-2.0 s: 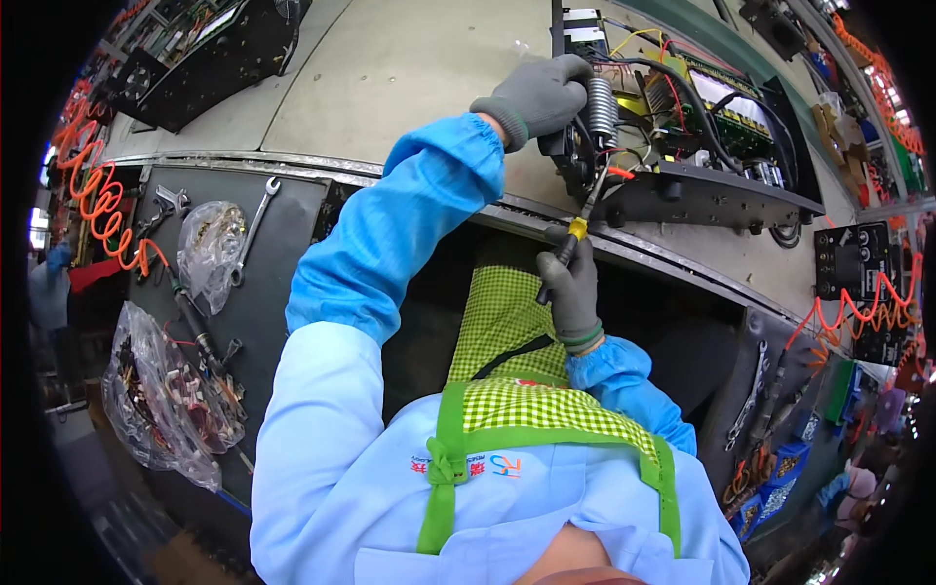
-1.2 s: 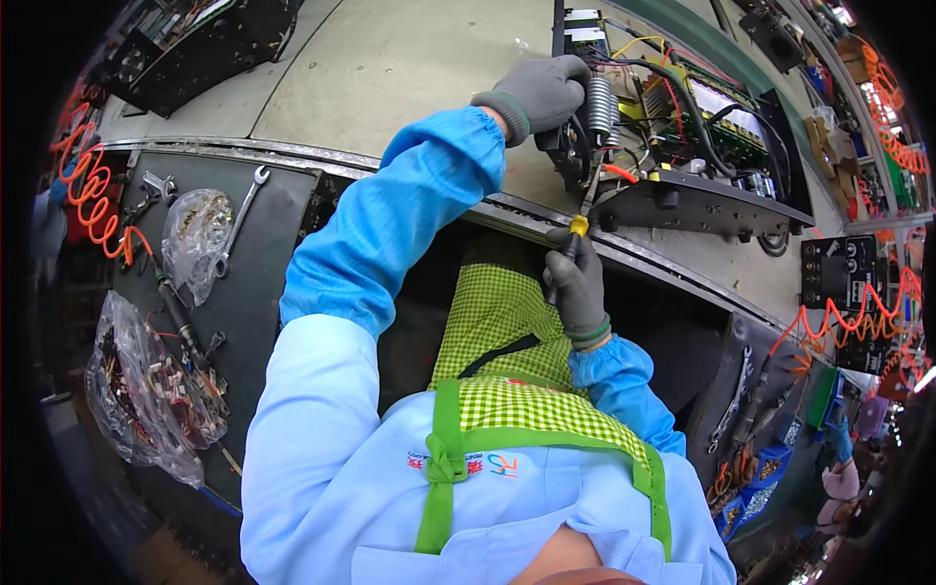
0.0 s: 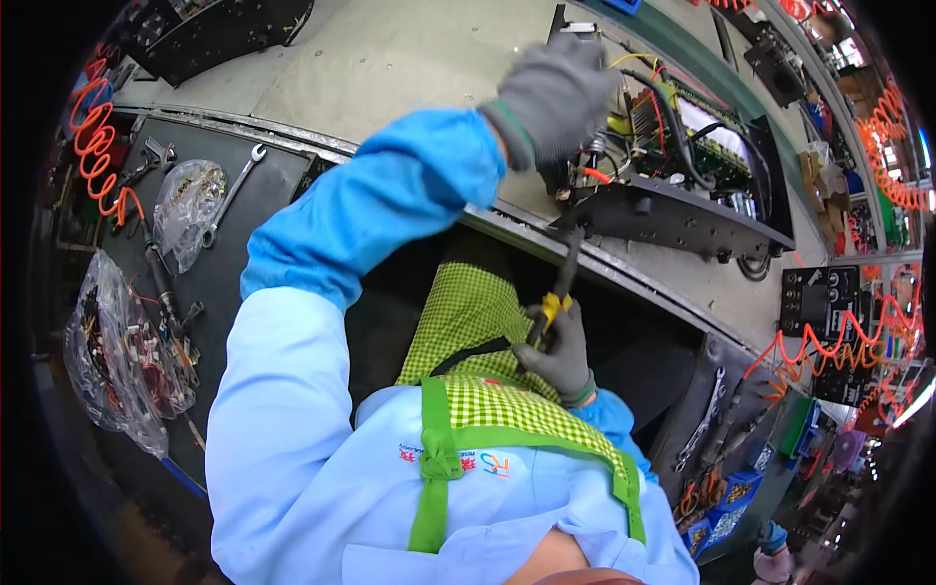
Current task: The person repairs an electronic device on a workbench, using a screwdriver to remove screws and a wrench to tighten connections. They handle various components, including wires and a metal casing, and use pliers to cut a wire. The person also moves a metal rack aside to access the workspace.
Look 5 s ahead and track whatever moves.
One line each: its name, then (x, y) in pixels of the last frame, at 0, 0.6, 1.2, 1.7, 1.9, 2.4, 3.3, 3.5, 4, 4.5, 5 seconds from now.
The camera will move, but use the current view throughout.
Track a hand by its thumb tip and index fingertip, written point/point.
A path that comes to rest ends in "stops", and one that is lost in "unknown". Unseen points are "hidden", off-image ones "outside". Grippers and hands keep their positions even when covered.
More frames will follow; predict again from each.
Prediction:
yellow-handled long-nose pliers: (554, 303) (701, 286) (706, 265) (715, 277) (714, 280) (711, 275) (710, 272) (710, 272) (707, 270) (689, 264) (682, 260)
open black welder chassis with circuit boards: (682, 164) (676, 166) (698, 177) (714, 189) (717, 192) (713, 187) (711, 188) (712, 188) (707, 183) (692, 180) (703, 187)
black panel with two silver coils: (563, 102) (564, 105) (615, 129) (640, 147) (644, 150) (638, 144) (636, 142) (638, 143) (632, 139) (616, 125) (620, 123)
left hand: (599, 117)/(603, 94) (574, 151)/(579, 129) (614, 189)/(617, 176) (644, 214)/(646, 204) (648, 219)/(651, 208) (646, 210)/(650, 200) (638, 208)/(646, 200) (638, 208)/(646, 198) (634, 208)/(635, 194) (617, 201)/(621, 190) (605, 194)/(609, 179)
right hand: (522, 345)/(537, 312) (669, 280)/(691, 266) (674, 255)/(700, 259) (690, 257)/(693, 263) (691, 259)/(692, 264) (688, 257)/(693, 262) (684, 253)/(690, 262) (685, 253)/(688, 260) (684, 254)/(687, 260) (662, 255)/(671, 259) (649, 253)/(662, 252)

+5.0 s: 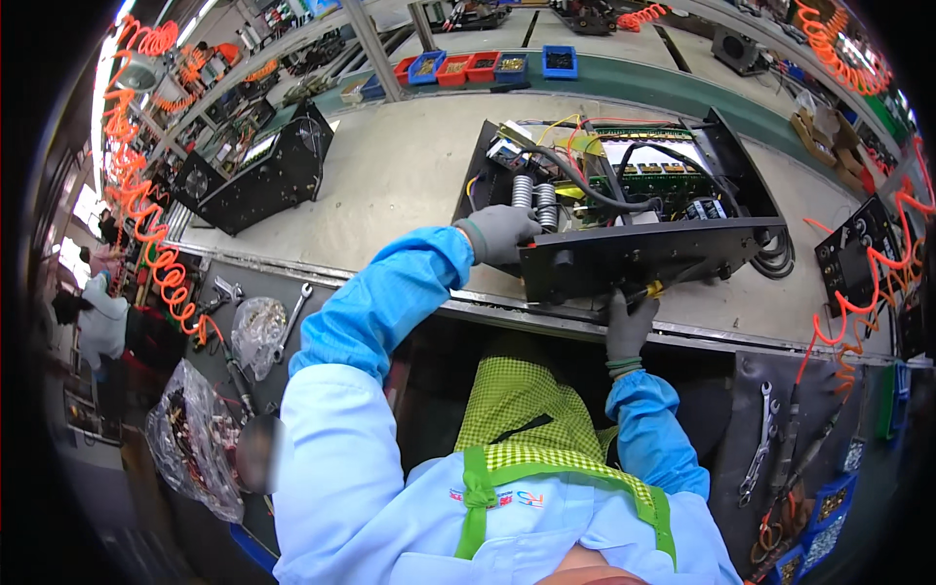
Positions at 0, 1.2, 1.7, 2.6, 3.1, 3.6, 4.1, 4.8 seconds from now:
yellow-handled long-nose pliers: (654, 288) (789, 267) (791, 266) (744, 264) (677, 248) (670, 255) (722, 262) (725, 261)
open black welder chassis with circuit boards: (643, 205) (580, 210) (593, 217) (565, 205) (508, 195) (469, 200) (469, 193) (599, 153)
black panel with two silver coils: (512, 190) (456, 190) (476, 188) (441, 202) (376, 199) (362, 191) (354, 201) (497, 214)
left hand: (526, 257)/(528, 242) (462, 235)/(458, 231) (490, 235)/(487, 234) (440, 242)/(433, 229) (403, 229)/(400, 222) (344, 294)/(325, 267) (347, 257)/(353, 248) (592, 267)/(585, 256)
right hand: (612, 295)/(633, 290) (779, 284)/(792, 275) (780, 278)/(791, 269) (733, 279)/(744, 265) (662, 269)/(679, 254) (665, 281)/(673, 267) (709, 281)/(721, 272) (715, 279)/(728, 271)

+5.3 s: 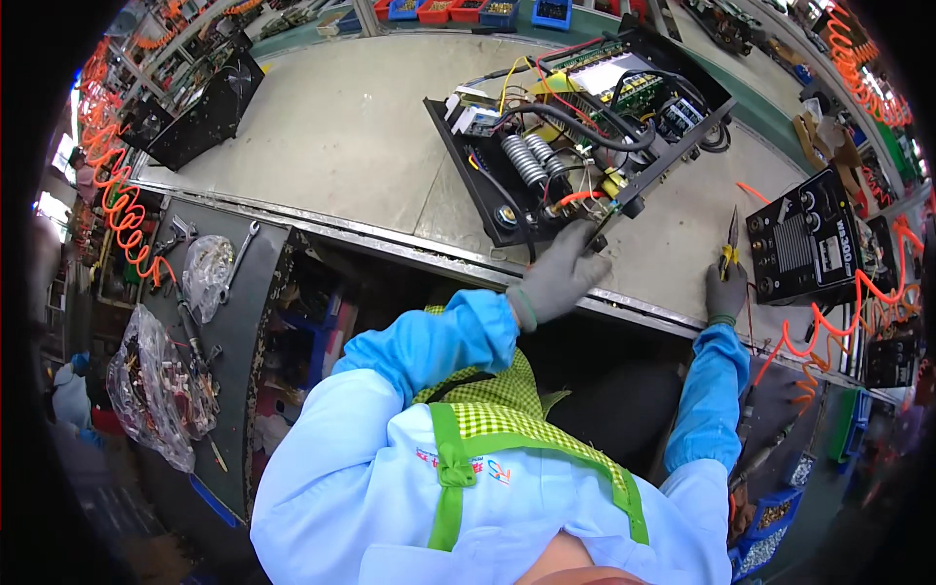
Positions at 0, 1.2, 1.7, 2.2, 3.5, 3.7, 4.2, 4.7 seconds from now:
yellow-handled long-nose pliers: (730, 253) (585, 277) (591, 263) (574, 264) (588, 263) (585, 258) (579, 238) (587, 341)
open black welder chassis with circuit boards: (611, 124) (598, 136) (590, 139) stops
black panel with two silver coils: (505, 168) (509, 164) (505, 172) (506, 171) (506, 179) stops
left hand: (605, 267)/(594, 234) (558, 198)/(545, 186) (553, 213)/(557, 181) (551, 216)/(553, 188) (531, 219)/(539, 192) (532, 217)/(539, 180) (522, 228)/(527, 190) (526, 224)/(529, 190)
right hand: (718, 268)/(730, 264) (569, 327)/(578, 291) (580, 310)/(581, 292) (585, 305)/(578, 293) (580, 313)/(592, 293) (582, 310)/(597, 284) (619, 275)/(610, 258) (588, 383)/(578, 346)

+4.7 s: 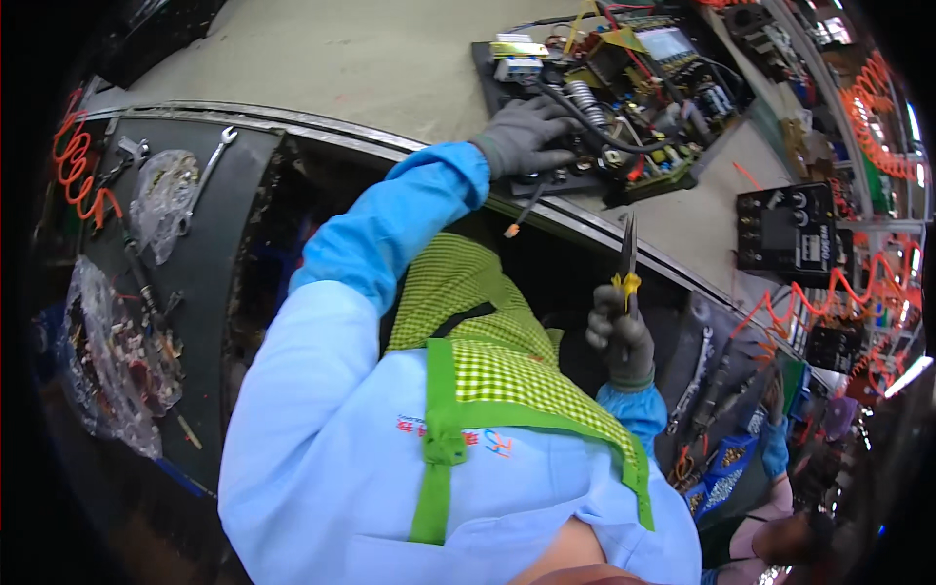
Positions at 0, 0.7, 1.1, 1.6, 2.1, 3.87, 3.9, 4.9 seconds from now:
yellow-handled long-nose pliers: (627, 282) (714, 410) (711, 416) (711, 425) (784, 391) (702, 159) stops
left hand: (569, 158)/(575, 126) (601, 151)/(615, 123) (582, 47)/(572, 32) (644, 174)/(653, 159) (650, 173)/(654, 165) (651, 170)/(659, 163) (651, 170)/(660, 162) (654, 177)/(669, 168)
right hand: (633, 322)/(612, 286) (697, 421)/(701, 420) (696, 423)/(698, 420) (702, 433)/(700, 434) (763, 409)/(778, 391) (740, 185)/(747, 170) (740, 186)/(748, 171) (749, 175)/(754, 169)

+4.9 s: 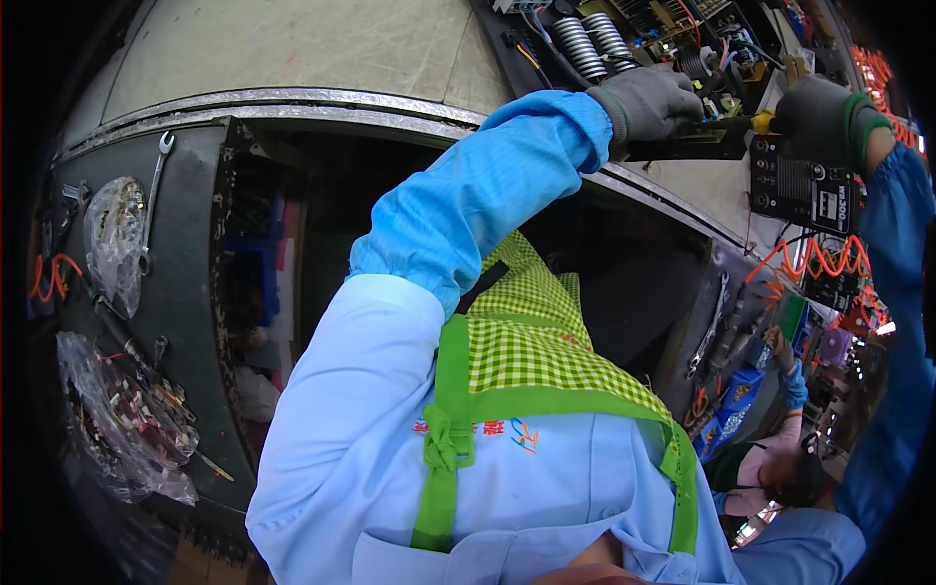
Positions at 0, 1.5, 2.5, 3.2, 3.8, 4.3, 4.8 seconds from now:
yellow-handled long-nose pliers: (762, 123) (857, 220) (721, 390) stops
open black welder chassis with circuit boards: (699, 56) (699, 56) (699, 56) (699, 56) (722, 29) (716, 29) (716, 46)
black panel with two silver coils: (573, 51) (573, 51) (573, 51) (573, 51) (572, 54) (573, 48) (457, 18)
left hand: (683, 124)/(699, 115) (685, 86)/(690, 77) (644, 115)/(649, 106) (633, 198)/(658, 176) (521, 109)/(512, 100) (519, 79)/(515, 89) (370, 30)/(356, 30)
right hand: (793, 143)/(796, 136) (842, 241)/(846, 209) (728, 370)/(736, 373) (708, 282)/(720, 271) (696, 122)/(723, 97) (703, 127)/(721, 105) (737, 163)/(752, 138)

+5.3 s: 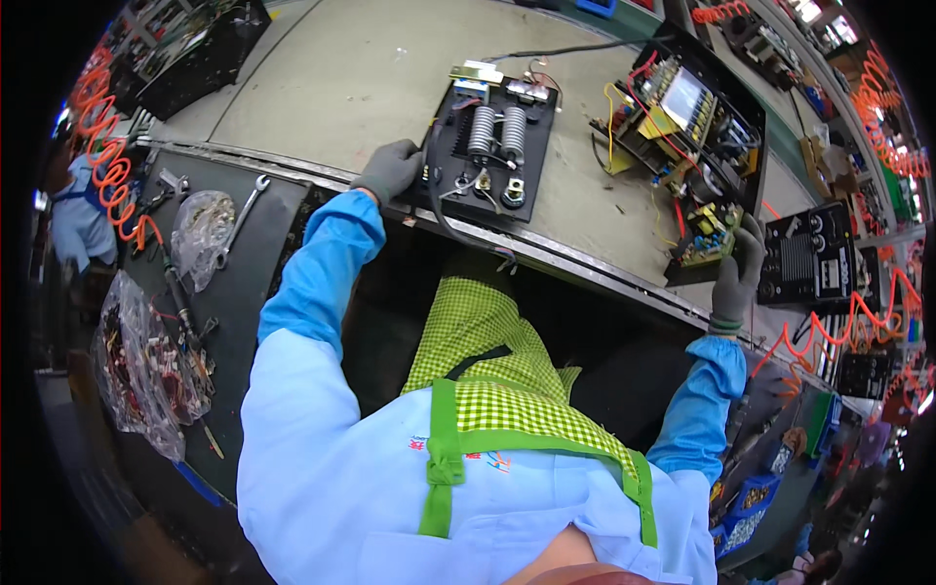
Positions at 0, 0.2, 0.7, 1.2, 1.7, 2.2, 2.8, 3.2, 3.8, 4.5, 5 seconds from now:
black panel with two silver coils: (487, 146) (485, 144) (499, 140) (498, 148) (511, 170) (511, 174) (510, 168) (509, 164) (507, 165) (503, 168) (495, 165)
pneumatic screwdriver with orange hose: (731, 431) (731, 431) (731, 431) (731, 431) (765, 441) (773, 134) (588, 14) (588, 21) (540, 13) (558, 8) outside
left hand: (423, 153)/(417, 156) (421, 152)/(416, 153) (498, 90)/(472, 69) (489, 100)/(476, 65) (493, 121)/(476, 73) (512, 124)/(506, 81) (523, 135)/(519, 92) (525, 130)/(518, 92) (518, 116)/(513, 95) (523, 109)/(518, 99) (448, 68)/(455, 66)
right hand: (732, 260)/(737, 232) (730, 258)/(737, 228) (733, 284)/(763, 257) (718, 431)/(742, 432) (754, 429)/(768, 423) (692, 134)/(715, 84) (536, 26)/(554, 8) (538, 28)/(554, 10) (514, 1)/(518, 4) (530, 8)/(540, 8) (521, 3)/outside

